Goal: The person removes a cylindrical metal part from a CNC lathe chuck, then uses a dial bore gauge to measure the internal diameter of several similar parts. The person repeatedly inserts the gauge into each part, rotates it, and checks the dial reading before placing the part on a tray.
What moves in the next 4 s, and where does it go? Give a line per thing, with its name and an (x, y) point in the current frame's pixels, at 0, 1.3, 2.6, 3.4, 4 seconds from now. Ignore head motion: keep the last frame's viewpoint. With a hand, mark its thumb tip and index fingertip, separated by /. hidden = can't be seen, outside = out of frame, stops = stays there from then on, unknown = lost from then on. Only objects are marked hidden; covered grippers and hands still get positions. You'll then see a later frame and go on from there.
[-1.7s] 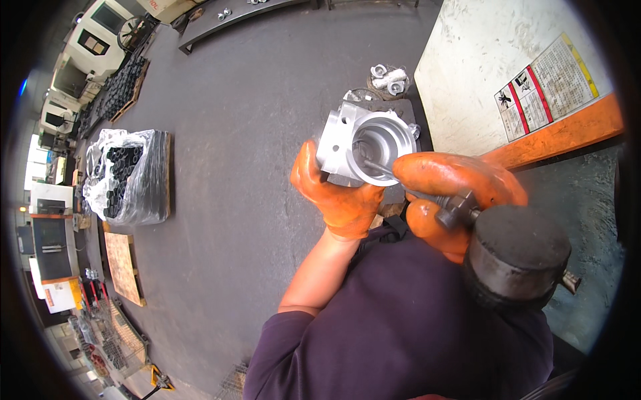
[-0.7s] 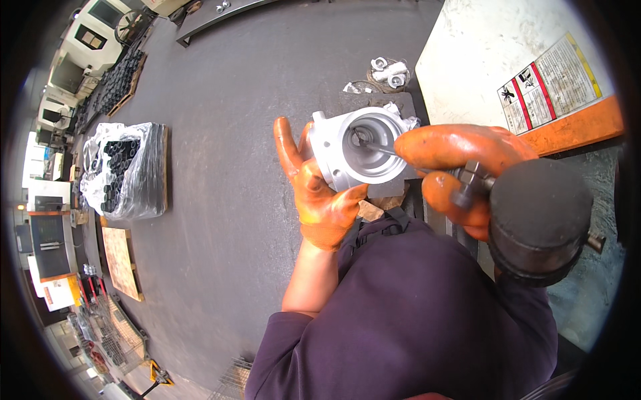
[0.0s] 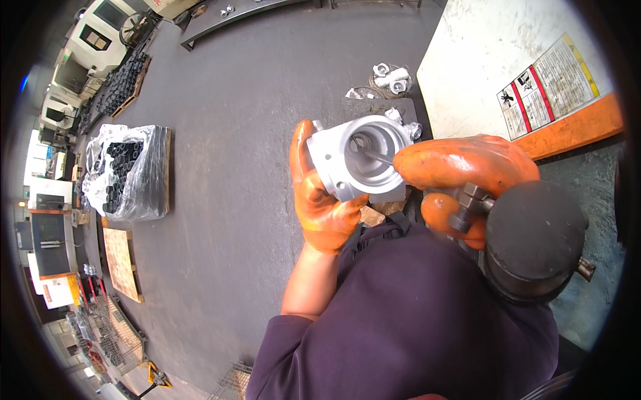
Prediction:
dial bore gauge: (531, 238) (558, 241) (416, 64) (407, 54) (408, 54)
machined aluminum cylindrical part: (359, 158) (364, 171) (363, 152) (370, 155) (370, 156)
left hand: (371, 195)/(348, 175) (382, 199)/(350, 170) (379, 178)/(352, 132) (389, 179)/(367, 139) (392, 183)/(364, 139)
right hand: (433, 200)/(407, 156) (442, 238)/(435, 171) (399, 123)/(385, 106) (394, 116)/(385, 101) (397, 110)/(386, 102)

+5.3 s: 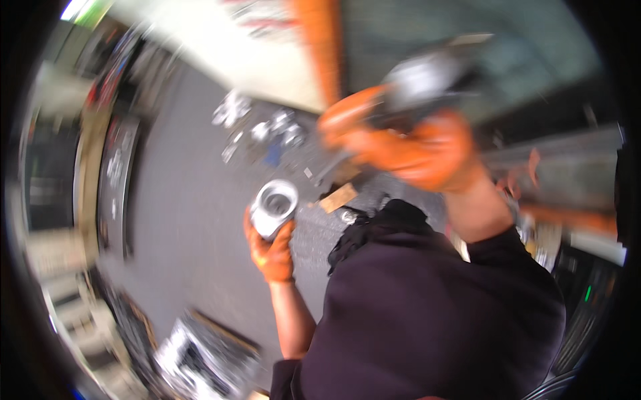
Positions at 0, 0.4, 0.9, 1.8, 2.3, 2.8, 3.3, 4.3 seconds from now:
dial bore gauge: (421, 88) (456, 224) (405, 343) (390, 365) (426, 360) (447, 350) (450, 349) (476, 337)
machined aluminum cylindrical part: (273, 207) (368, 186) (453, 264) hidden hidden hidden (484, 236) (484, 236)
machined aluminum cylindrical part: hidden hidden hidden hidden hidden (478, 252) (477, 253) (494, 269)
left hand: (292, 223)/(264, 206) (363, 203)/(364, 187) (454, 271)/(456, 259) (481, 237)/(484, 229) (479, 239)/(481, 232) (486, 246)/(492, 242) (487, 249)/(481, 241) (488, 267)/(491, 266)
right hand: (366, 142)/(348, 134) (448, 240)/(450, 238) (397, 342)/(393, 344) (382, 362)/(378, 362) (418, 359)/(417, 358) (442, 347)/(438, 350) (446, 346)/(442, 347) (471, 334)/(469, 334)

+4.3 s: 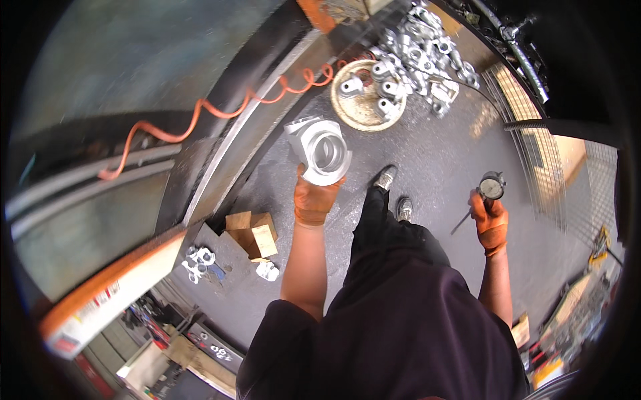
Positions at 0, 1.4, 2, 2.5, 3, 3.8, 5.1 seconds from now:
dial bore gauge: (491, 189) outside outside outside outside outside outside
machined aluminum cylindrical part: (320, 150) (305, 384) (283, 374) (312, 343) (319, 347) (315, 369) (313, 386)
left hand: (300, 174)/(319, 151) (313, 371)/(273, 346) (289, 380)/(265, 329) (329, 340)/(322, 324) (335, 339)/(322, 327) (326, 369)/(327, 344) (324, 387)/(292, 347)
right hand: (475, 199)/(475, 200) outside outside outside outside outside outside

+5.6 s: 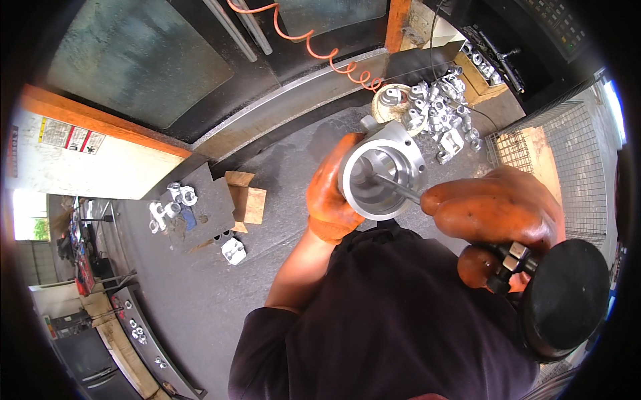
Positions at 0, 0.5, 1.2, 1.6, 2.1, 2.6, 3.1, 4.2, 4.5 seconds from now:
dial bore gauge: (561, 295) (500, 348) (483, 324) (481, 235) (481, 277) (424, 123) (417, 78) (421, 78) (427, 77)
machined aluminum cylindrical part: (381, 173) (374, 182) (376, 173) (359, 172) (375, 184) (364, 186) (373, 178) stops
left hand: (386, 199)/(353, 144) (375, 190)/(338, 145) (363, 194)/(351, 154) (375, 217)/(364, 154) (384, 229)/(373, 159) (388, 203)/(367, 165) (386, 205)/(372, 173) (392, 201)/(375, 171) (392, 201)/(374, 170)
right hand: (443, 262)/(441, 221) (405, 308)/(416, 269) (390, 262)/(397, 235) (392, 234)/(394, 192) (389, 252)/(403, 222) (402, 186)/(380, 186) (409, 169)/(378, 153) (403, 160)/(389, 155) (404, 162)/(396, 145)

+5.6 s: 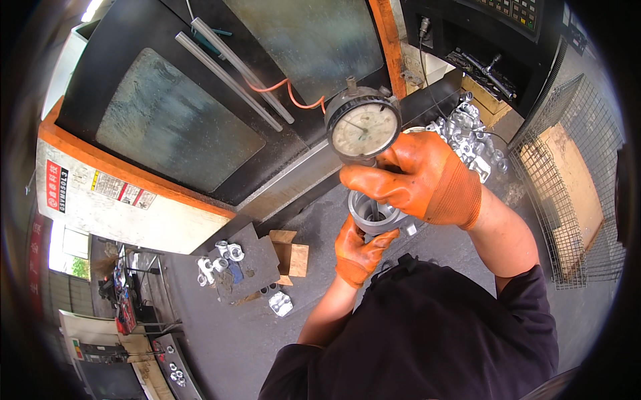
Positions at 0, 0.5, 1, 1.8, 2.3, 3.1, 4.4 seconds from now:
dial bore gauge: (363, 126) (445, 106) (511, 170) (481, 155) (534, 213) (464, 342) (484, 258)
machined aluminum cylindrical part: (378, 213) (384, 207) (378, 218) (397, 222) (362, 213) (365, 222) (366, 218)
left hand: (393, 231)/(377, 208) (376, 228)/(371, 197) (377, 229)/(369, 194) (412, 222)/(379, 168) (372, 209)/(323, 179) (373, 215)/(322, 188) (379, 207)/(327, 194)
right hand: (374, 188)/(346, 180) (400, 176)/(380, 162) (496, 151)/(461, 108) (459, 158)/(417, 121) (603, 274)/(609, 186) (391, 309)/(398, 284) (391, 249)/(385, 223)

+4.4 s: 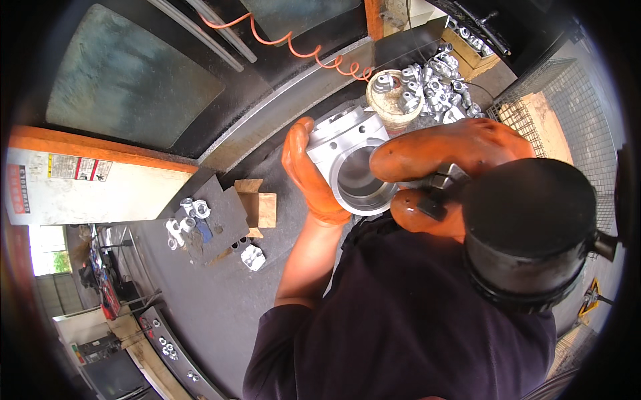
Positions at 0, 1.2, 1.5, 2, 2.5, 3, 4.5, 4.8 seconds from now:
dial bore gauge: (523, 228) (466, 99) (437, 82) (363, 23) (365, 31) (374, 24) (369, 27) (367, 33)
machined aluminum cylindrical part: (353, 162) (333, 141) (328, 140) (349, 145) stops
left hand: (366, 148)/(301, 131) (379, 134)/(286, 122) (380, 156)/(299, 121) (396, 155)/(325, 108) (395, 161)/(326, 112) (392, 158)/(327, 114) (396, 152)/(340, 107) (393, 153)/(334, 111)
right hand: (396, 205)/(395, 170) (387, 151)/(374, 139) (383, 159)/(373, 145) (377, 113)/(342, 95) (378, 119)/(339, 100) (381, 117)/(350, 91) (376, 120)/(344, 90) (372, 129)/(344, 95)

